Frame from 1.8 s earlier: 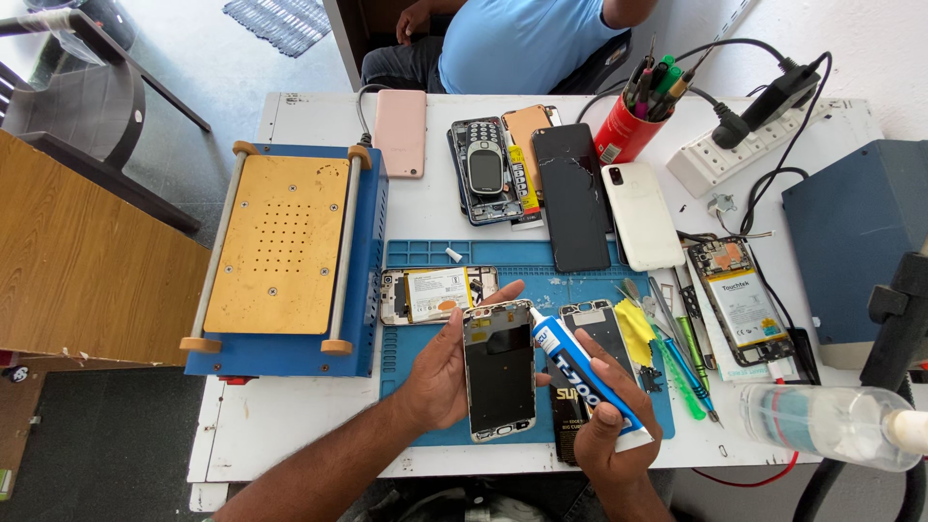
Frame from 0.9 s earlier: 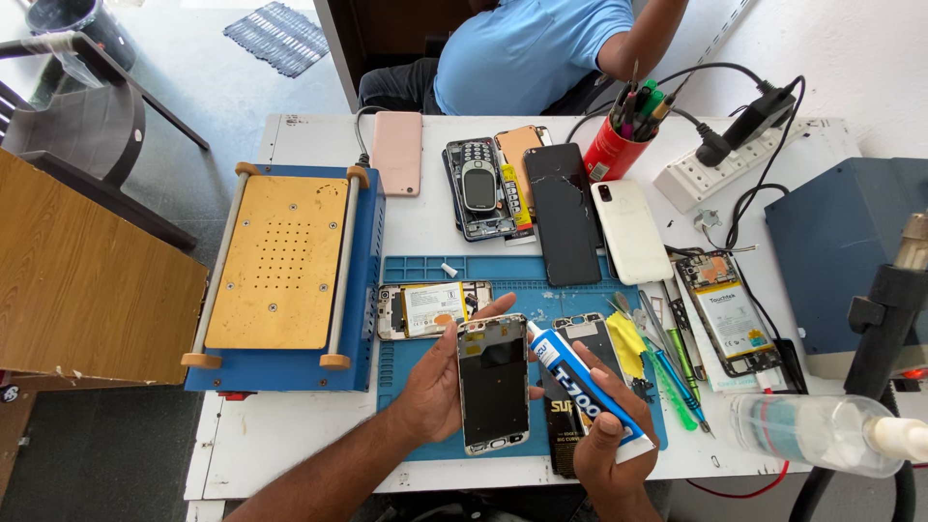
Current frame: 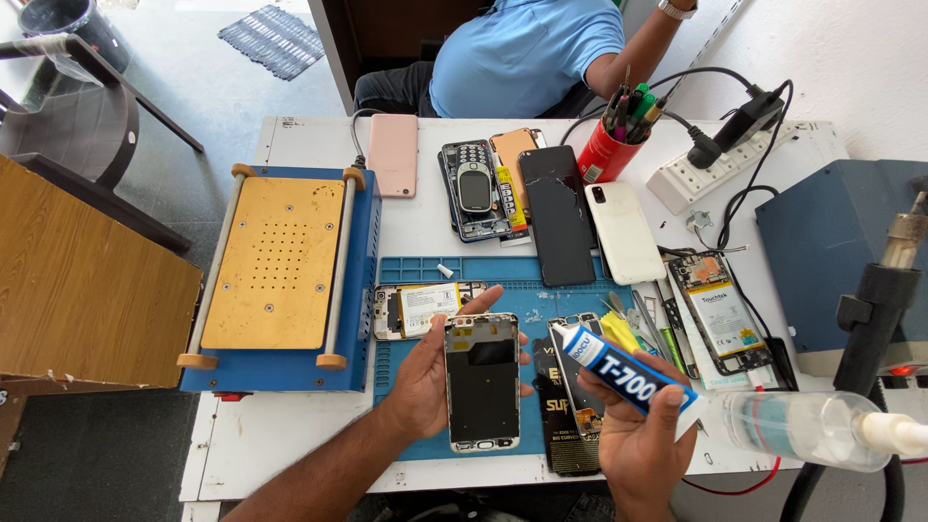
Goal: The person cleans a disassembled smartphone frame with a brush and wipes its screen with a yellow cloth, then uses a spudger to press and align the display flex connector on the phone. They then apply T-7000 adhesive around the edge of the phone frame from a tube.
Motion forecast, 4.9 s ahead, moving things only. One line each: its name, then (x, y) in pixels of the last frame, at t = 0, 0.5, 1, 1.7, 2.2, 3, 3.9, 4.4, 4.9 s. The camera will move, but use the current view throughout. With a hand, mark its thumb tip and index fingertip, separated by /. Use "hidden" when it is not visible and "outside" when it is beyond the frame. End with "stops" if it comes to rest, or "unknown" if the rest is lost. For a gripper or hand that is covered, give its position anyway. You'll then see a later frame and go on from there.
blue and white T-7000 adhesive tube: (626, 376) (594, 379) (576, 386) (570, 387) (568, 389) (566, 392) (533, 399) (525, 400) (521, 404)
left hand: (436, 310)/(498, 292) (437, 311)/(497, 293) (431, 309)/(498, 293) (436, 308)/(498, 292) (435, 309)/(498, 293) (443, 313)/(507, 299) (448, 315)/(512, 305) stops
right hand: (676, 389)/(637, 353) (653, 381)/(607, 355) (624, 385)/(582, 359) (618, 384)/(578, 361) (616, 386)/(576, 363) (609, 399)/(573, 367) (561, 428)/(544, 381) (548, 426)/(537, 382) (541, 432)/(531, 391)

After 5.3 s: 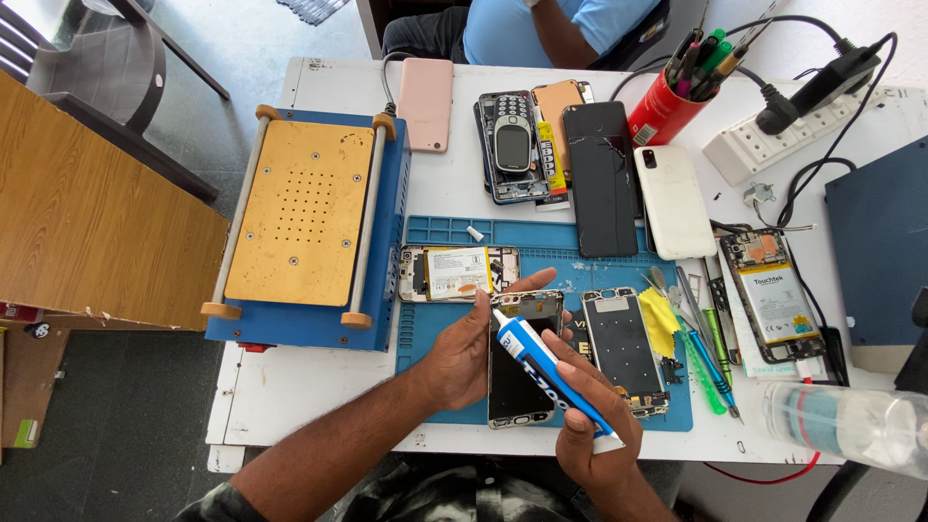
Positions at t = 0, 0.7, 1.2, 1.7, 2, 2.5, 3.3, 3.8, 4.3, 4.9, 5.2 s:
blue and white T-7000 adhesive tube: (552, 378) (549, 380) (548, 381) (547, 381) (548, 383) (543, 383) (541, 387) stops

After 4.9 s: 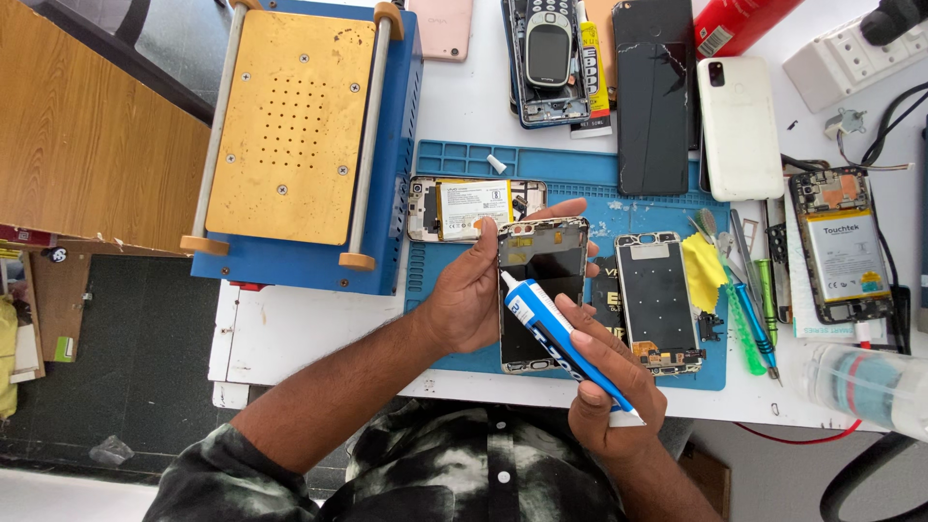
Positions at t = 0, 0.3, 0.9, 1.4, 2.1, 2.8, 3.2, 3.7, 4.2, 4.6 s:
white-edged phone frame with black inner plate: (542, 294) (542, 294) (538, 287) (534, 281) (527, 273) (521, 264) (515, 256) stops
blue and white T-7000 adhesive tube: (566, 347) (565, 350) (560, 355) (557, 358) (552, 363) (549, 368) stops
left hand: (481, 212)/(579, 207) (481, 210)/(576, 205) (477, 205)/(571, 199) (469, 201)/(562, 190) (458, 195)/(553, 180) (447, 190)/(541, 169) (439, 186)/(530, 159) stops
right hand: (587, 382)/(585, 336) (588, 383)/(583, 337) (582, 388)/(576, 342) (579, 392)/(571, 345) (574, 397)/(567, 351) (569, 402)/(563, 355) stops

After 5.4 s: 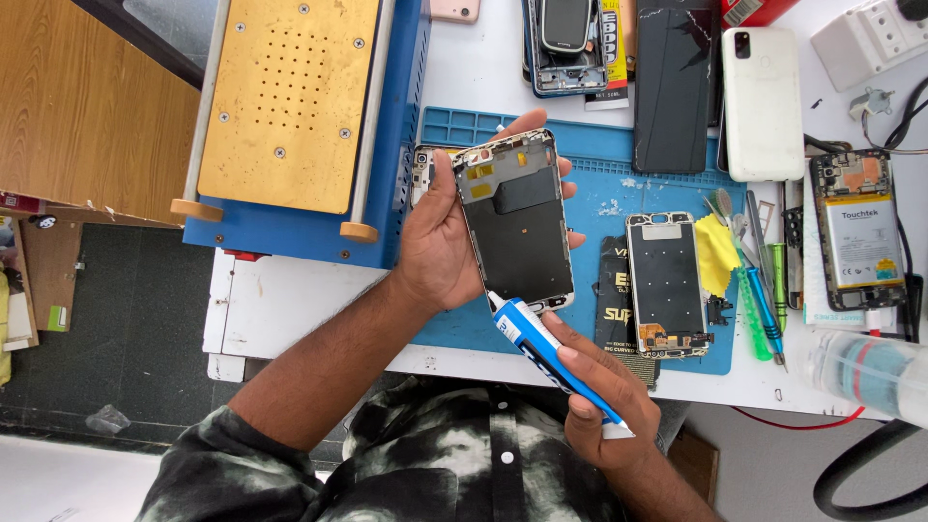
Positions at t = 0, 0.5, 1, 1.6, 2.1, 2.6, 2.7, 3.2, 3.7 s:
blue and white T-7000 adhesive tube: (554, 364) (556, 370) (559, 381) (565, 381) (563, 384) (566, 385) (567, 387) (581, 389) (591, 385)
left hand: (432, 150)/(529, 125) (430, 147)/(522, 119) (428, 147)/(520, 117) (428, 148)/(521, 117) (426, 146)/(518, 117) (423, 146)/(515, 113) (423, 145)/(515, 113) (418, 144)/(510, 109) (415, 144)/(508, 109)
right hand: (575, 393)/(567, 348) (578, 399)/(569, 353) (579, 410)/(569, 365) (588, 411)/(580, 365) (586, 411)/(577, 367) (589, 411)/(579, 368) (590, 413)/(580, 368) (606, 412)/(596, 368) (613, 408)/(606, 364)

